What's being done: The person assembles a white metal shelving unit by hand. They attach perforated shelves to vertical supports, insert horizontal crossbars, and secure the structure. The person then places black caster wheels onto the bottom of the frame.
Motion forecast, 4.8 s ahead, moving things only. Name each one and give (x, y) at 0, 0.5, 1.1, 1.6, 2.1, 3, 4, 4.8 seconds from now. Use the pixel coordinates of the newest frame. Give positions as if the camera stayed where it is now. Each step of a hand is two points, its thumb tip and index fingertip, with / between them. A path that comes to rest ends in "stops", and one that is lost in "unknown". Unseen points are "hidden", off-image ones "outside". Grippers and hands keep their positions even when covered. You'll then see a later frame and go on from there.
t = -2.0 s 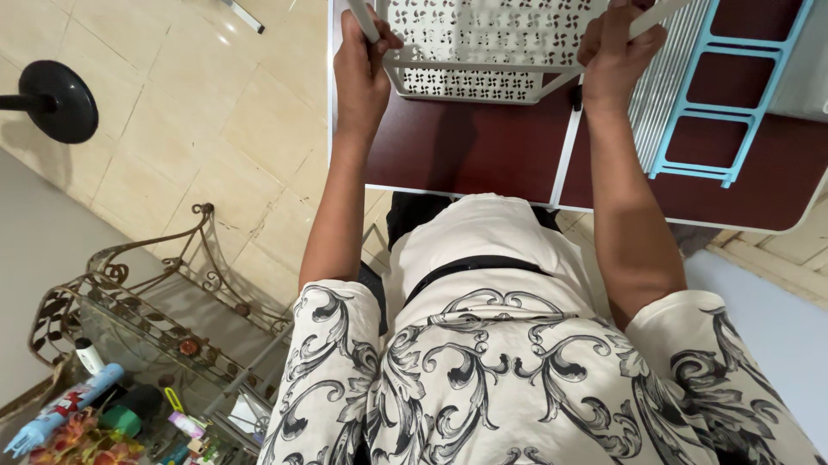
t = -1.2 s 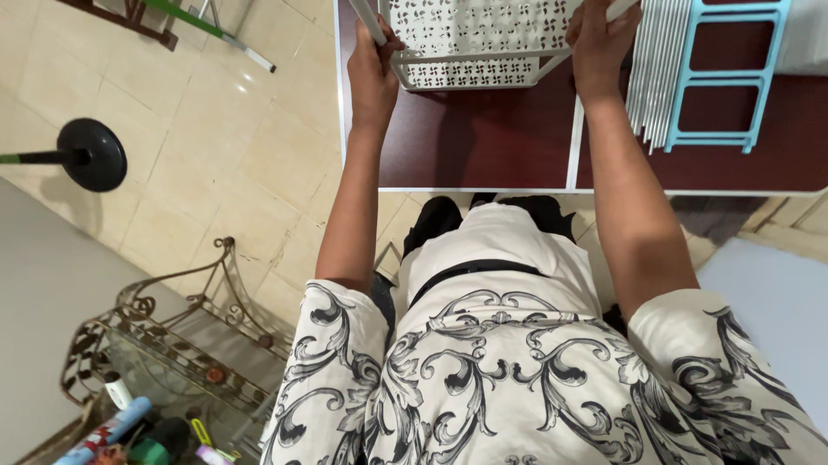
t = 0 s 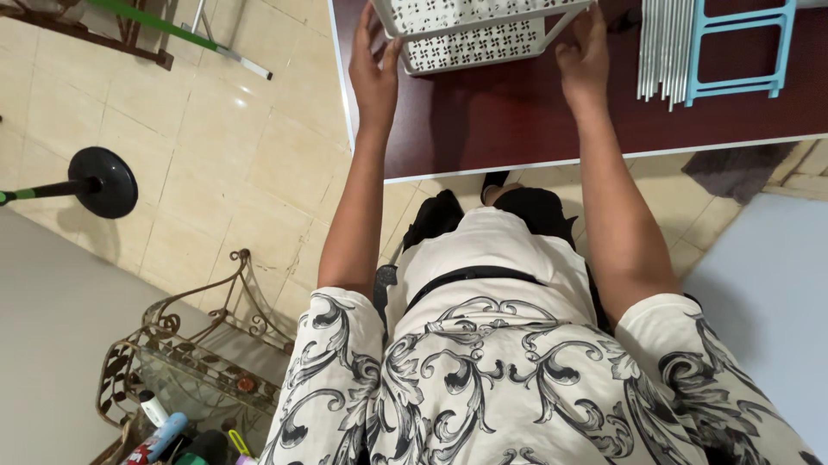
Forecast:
white tiered shelving unit: (476, 19) outside outside outside outside (407, 1) (487, 45) (485, 75)
left hand: (396, 39)/(371, 5) (394, 23)/(394, 4) (391, 17)/(398, 10) (391, 17)/outside outside outside (502, 70)/(463, 54) (572, 98)/(569, 59)
right hand: (564, 45)/outside (556, 6)/outside outside outside outside outside (754, 72)/outside (732, 93)/outside

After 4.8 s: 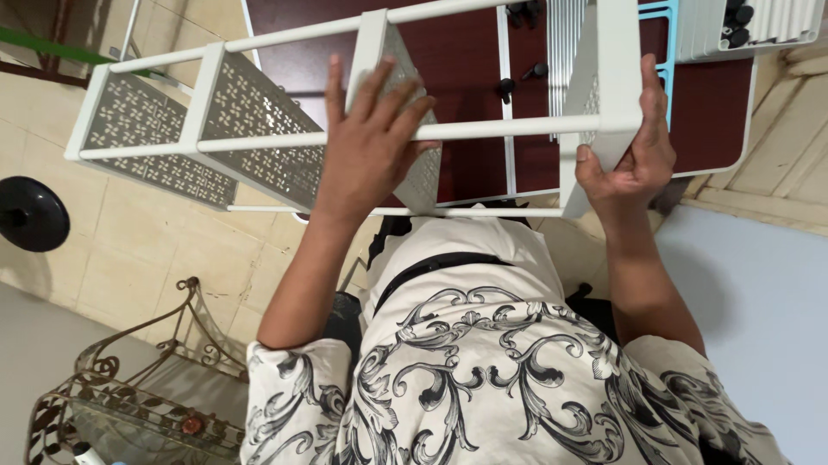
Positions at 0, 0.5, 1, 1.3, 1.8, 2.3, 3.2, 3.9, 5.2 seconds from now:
white tiered shelving unit: (349, 123) (339, 136) (335, 143) (335, 144) (340, 140) (337, 141) (338, 143) (322, 159) (276, 151)
left hand: (437, 145)/(427, 109) (474, 167)/(438, 155) (483, 177)/(435, 169) (486, 179)/(437, 169) (489, 182)/(444, 174) (472, 201)/(450, 184) (481, 114)/(464, 102) (481, 143)/(448, 142) (421, 147)/(410, 127)
right hand: (586, 139)/(654, 84) (682, 112)/(607, 121) (634, 112)/(599, 135) (627, 113)/(602, 141) (714, 13)/(661, 13) (651, 9)/(589, 42) (632, 67)/(586, 84) (615, 112)/(583, 128) (536, 103)/(510, 118)

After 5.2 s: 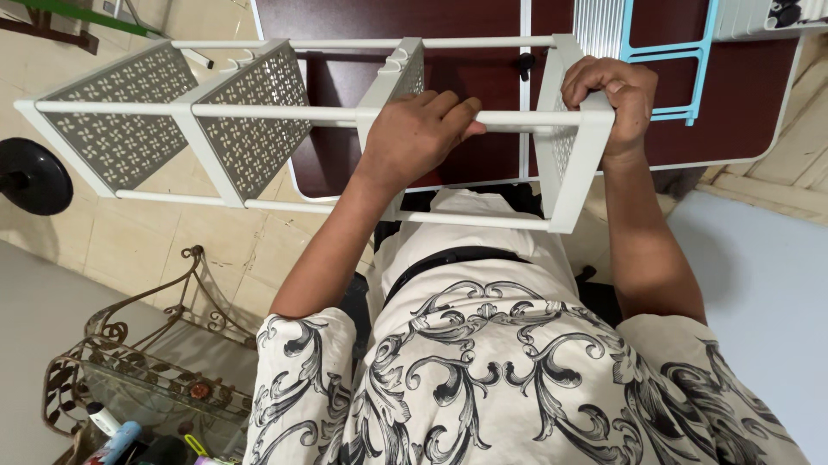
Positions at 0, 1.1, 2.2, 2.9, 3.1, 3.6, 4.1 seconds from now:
white tiered shelving unit: (323, 127) (313, 87) (326, 56) (322, 68) (322, 74) (325, 88) (334, 104)
left hand: (483, 130)/(472, 106) (461, 143)/(461, 122) (431, 163)/(453, 146) (443, 164)/(461, 144) (455, 162)/(464, 147) (462, 70)/(470, 37) (469, 29)/(458, 26)
right hand: (614, 85)/(578, 100) (552, 93)/(566, 40) (524, 100)/(559, 29) (523, 91)/(555, 15) (526, 99)/(558, 24) (554, 68)/(586, 11) outside

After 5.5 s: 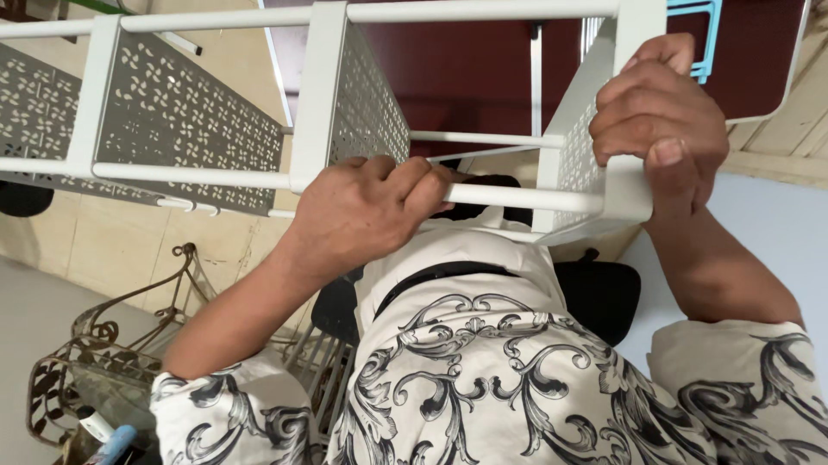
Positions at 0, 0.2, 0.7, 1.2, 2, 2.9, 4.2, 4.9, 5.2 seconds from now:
white tiered shelving unit: (278, 116) (272, 117) (256, 118) (241, 79) (302, 91) (308, 137) (344, 154) (344, 77) (344, 67)
left hand: (433, 193)/(428, 172) (425, 191)/(429, 174) (417, 209)/(438, 180) (400, 173)/(418, 150) (440, 161)/(452, 144) (492, 97)/(475, 73) (560, 146)/(529, 137) (564, 106)/(550, 89) (555, 88)/(532, 80)
right hand: (667, 134)/(605, 162) (653, 139)/(596, 159) (646, 107)/(660, 35) (581, 54)/outside (556, 74)/(553, 26) (591, 44)/(535, 76) (717, 100)/(632, 144) (665, 101)/(613, 129) (646, 77)/(605, 105)

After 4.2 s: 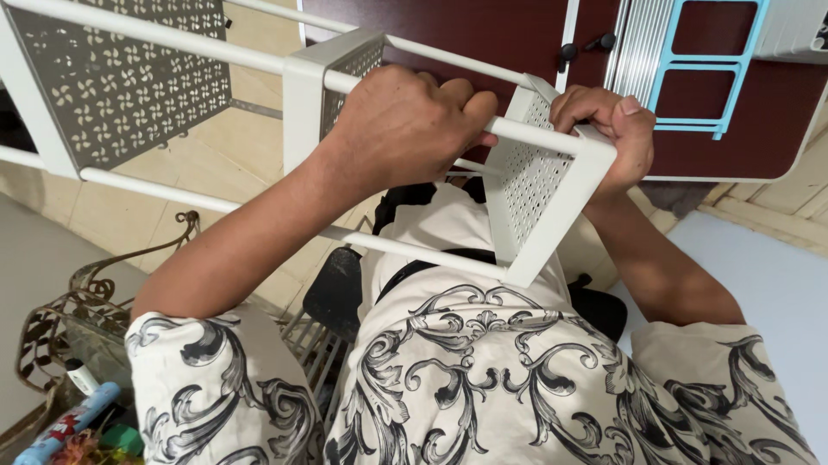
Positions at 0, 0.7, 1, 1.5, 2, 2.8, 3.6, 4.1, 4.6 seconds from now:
white tiered shelving unit: (265, 116) (289, 45) (298, 39) (300, 41) (295, 34) (385, 68) (352, 49) outside outside
left hand: (485, 131)/(454, 119) (507, 99)/(495, 80) (507, 84)/(485, 73) (497, 80)/(477, 69) (476, 85)/(484, 56) (387, 141)/(355, 103) (361, 109)/(350, 92) outside outside
right hand: (640, 100)/(566, 142) (609, 106)/(562, 131) (600, 83)/(562, 108) (578, 79)/(544, 102) (572, 82)/(535, 95) (456, 150)/(448, 134) (401, 138)/(397, 117) (454, 20)/outside outside

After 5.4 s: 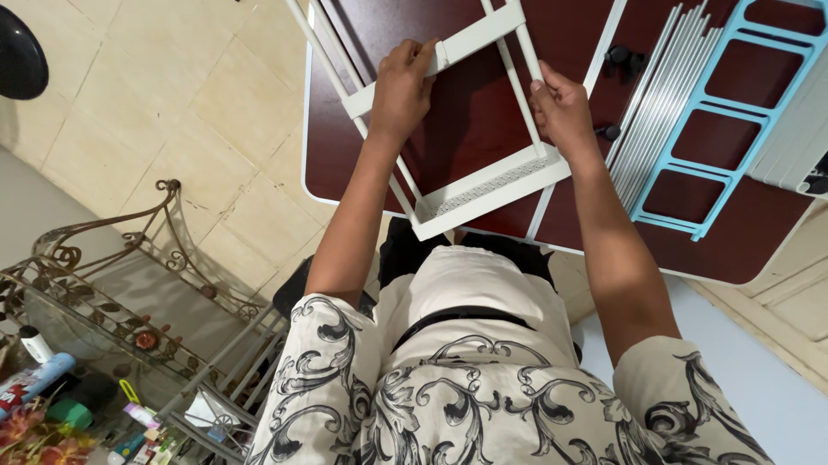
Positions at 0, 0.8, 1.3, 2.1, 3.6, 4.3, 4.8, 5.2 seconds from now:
white tiered shelving unit: (420, 58) (429, 75) (449, 93) (443, 108) (459, 152) stops
black caster wheel: (584, 166) (584, 166) (584, 166) (584, 166) (600, 146) (616, 140) (607, 150) (567, 208)
black caster wheel: (608, 132) (608, 132) (608, 132) (608, 132) (647, 150) (660, 162) (671, 165) (632, 186)
left hand: (431, 77)/(436, 40) (448, 134)/(446, 96) (482, 196)/(487, 169) (531, 197)/(539, 172) (620, 160)/(620, 143) (604, 160)/(601, 129) (609, 157)/(592, 148) (578, 210)/(566, 202)
right hand: (533, 83)/(533, 59) (593, 133)/(592, 118) (617, 192)/(613, 178) (634, 197)/(634, 178) (648, 162)/(648, 138) (656, 176)/(667, 154) (661, 181)/(679, 159) (623, 198)/(637, 179)

